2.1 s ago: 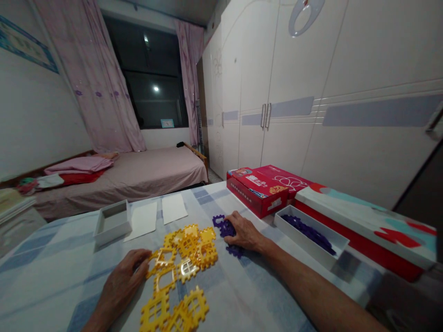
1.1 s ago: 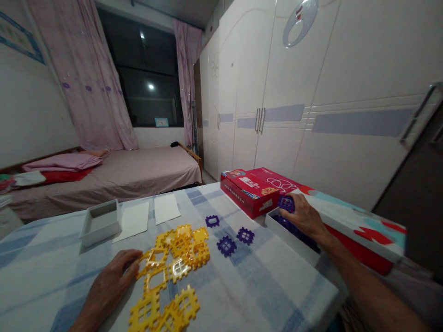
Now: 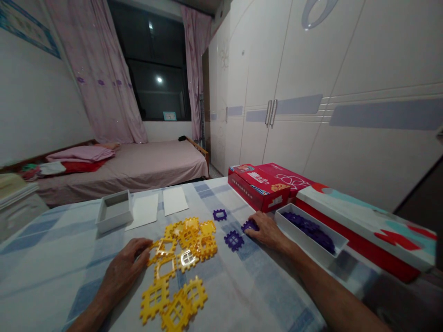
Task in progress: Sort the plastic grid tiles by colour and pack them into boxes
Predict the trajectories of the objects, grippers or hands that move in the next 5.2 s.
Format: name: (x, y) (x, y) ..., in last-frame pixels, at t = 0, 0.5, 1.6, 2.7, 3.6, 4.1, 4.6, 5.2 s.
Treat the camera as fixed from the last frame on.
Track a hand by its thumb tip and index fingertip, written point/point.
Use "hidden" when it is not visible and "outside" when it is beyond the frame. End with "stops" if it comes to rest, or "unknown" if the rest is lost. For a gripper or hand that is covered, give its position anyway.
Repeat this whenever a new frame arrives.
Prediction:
purple window tile: (250, 227) (237, 233) (233, 238) (232, 219) (215, 213) (219, 211) (296, 211) hidden
purple window tile: (234, 240) (231, 240) (229, 242) (231, 220) (216, 215) (219, 212) (294, 212) hidden
purple frame tile: (219, 215) (219, 215) (219, 215) (219, 215) (214, 212) (217, 210) (294, 210) hidden
right hand: (247, 229)/(248, 222) (236, 241)/(233, 233) (231, 245)/(228, 235) (227, 223)/(228, 214) (214, 217)/(214, 208) (218, 215)/(218, 205) (289, 212)/(289, 203) (272, 226)/(269, 217)

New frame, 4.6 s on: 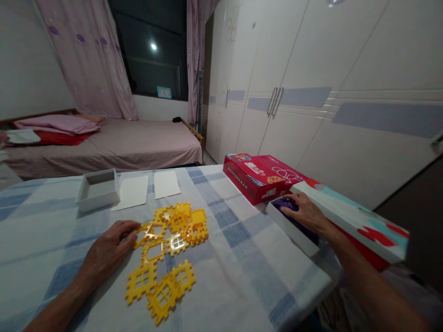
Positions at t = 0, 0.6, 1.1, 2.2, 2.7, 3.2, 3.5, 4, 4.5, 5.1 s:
white printed box lid: (166, 184) (166, 184) (166, 184) (164, 179) (175, 174) (291, 207) (300, 218) (300, 219) (297, 216) (295, 215)
yellow window tile: (182, 278) (182, 278) (183, 265) (200, 258) stops
yellow window tile: (164, 297) (164, 297) (163, 286) stops
right hand: (283, 205)/(283, 196) (267, 218)/(264, 208) (176, 297)/(174, 251) (152, 195)/(171, 187) (191, 174)/(187, 173) (316, 213)/(311, 204) (329, 226)/(325, 221) (324, 229)/(329, 222) (299, 229)/(309, 218) (304, 232)/(298, 223)

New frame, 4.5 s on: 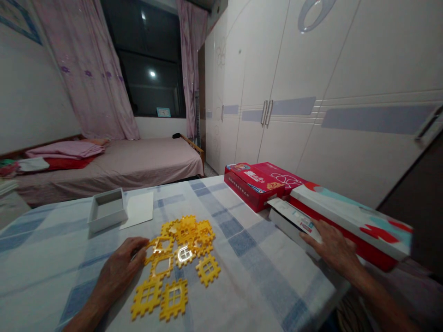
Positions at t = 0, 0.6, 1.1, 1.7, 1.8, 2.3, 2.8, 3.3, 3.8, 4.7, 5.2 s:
shallow white box: (107, 209) (107, 209) (107, 209) (107, 209) (107, 209) (107, 209) (107, 209) (107, 209) (109, 208) (197, 216) (255, 222)
left hand: (146, 248)/(149, 244) (145, 248)/(149, 244) (145, 249)/(148, 245) (145, 249)/(148, 244) (145, 249)/(148, 244) (146, 248)/(148, 244) (146, 248)/(148, 244) (149, 248)/(155, 244) (107, 226)/(114, 218) unknown
right hand: (304, 233)/(311, 221) (309, 235)/(301, 227) (299, 224)/(306, 220) (301, 223)/(310, 221) unknown

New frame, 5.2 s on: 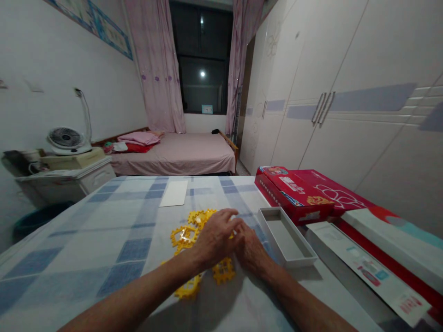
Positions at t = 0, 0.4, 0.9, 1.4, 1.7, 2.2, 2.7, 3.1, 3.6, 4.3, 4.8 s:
bunch of yellow tiles: (201, 221) (208, 224) (202, 225) (200, 228) (205, 224) (284, 210) (280, 229) (281, 231) (282, 233) (278, 226) (279, 237)
left hand: (239, 234)/(244, 224) (195, 226)/(197, 218) (197, 225)/(202, 216) (195, 228)/(200, 218) (195, 225)/(200, 216) (196, 224)/(201, 222) (196, 225)/(201, 225) (195, 223)/(201, 225) (193, 220)/(199, 220) (193, 221)/(199, 223) (193, 221)/(199, 225)
right hand: (232, 235)/(227, 224) (220, 239)/(224, 214) (209, 229)/(210, 212) (211, 230)/(210, 218) (216, 224)/(213, 214) (286, 204)/(287, 199) (282, 213)/(282, 215) (256, 215)/(255, 214) (208, 231)/(205, 219) (280, 228)/(282, 219) (219, 278)/(220, 237)

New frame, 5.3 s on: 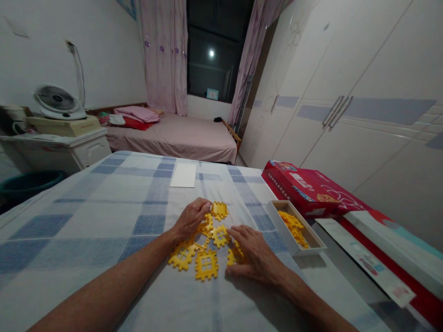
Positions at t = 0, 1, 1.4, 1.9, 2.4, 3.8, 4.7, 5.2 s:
yellow window tile: (234, 258) (244, 241) (221, 208) (220, 215) (219, 214) hidden hidden hidden
yellow window tile: (182, 257) (182, 257) (182, 257) (182, 257) (182, 257) (182, 257) (180, 257) (188, 239)
yellow frame tile: (239, 245) (244, 239) (221, 207) (220, 213) (219, 212) hidden hidden hidden
left hand: (210, 203)/(213, 209) (210, 204)/(212, 213) (208, 203)/(212, 203) (207, 201)/(211, 199) (206, 201)/(211, 200) (209, 202)/(210, 203) (196, 191)/(201, 195) (205, 198)/(208, 203)
right hand: (229, 277)/(226, 233) (249, 245)/(238, 233) (226, 209)/(219, 199) (220, 215)/(219, 203) (222, 217)/(220, 208) (298, 212)/(297, 204) (184, 293)/(182, 247) (198, 244)/(190, 241)

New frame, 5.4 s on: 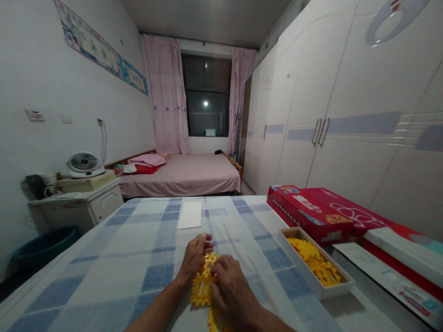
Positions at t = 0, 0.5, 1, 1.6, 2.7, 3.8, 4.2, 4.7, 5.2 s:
yellow window tile: (215, 321) (215, 321) (215, 321) (215, 321) outside outside outside (312, 257) hidden
yellow window tile: (202, 289) (199, 293) (226, 253) (301, 243) hidden hidden hidden hidden hidden
yellow frame tile: (212, 294) (212, 294) (212, 294) (212, 294) (219, 330) outside outside (310, 256) hidden
right hand: (216, 287)/(209, 278) (200, 320)/(204, 261) (234, 267)/(223, 245) (299, 232)/(297, 228) outside outside outside (303, 259)/(304, 250) (298, 242)/(295, 233)

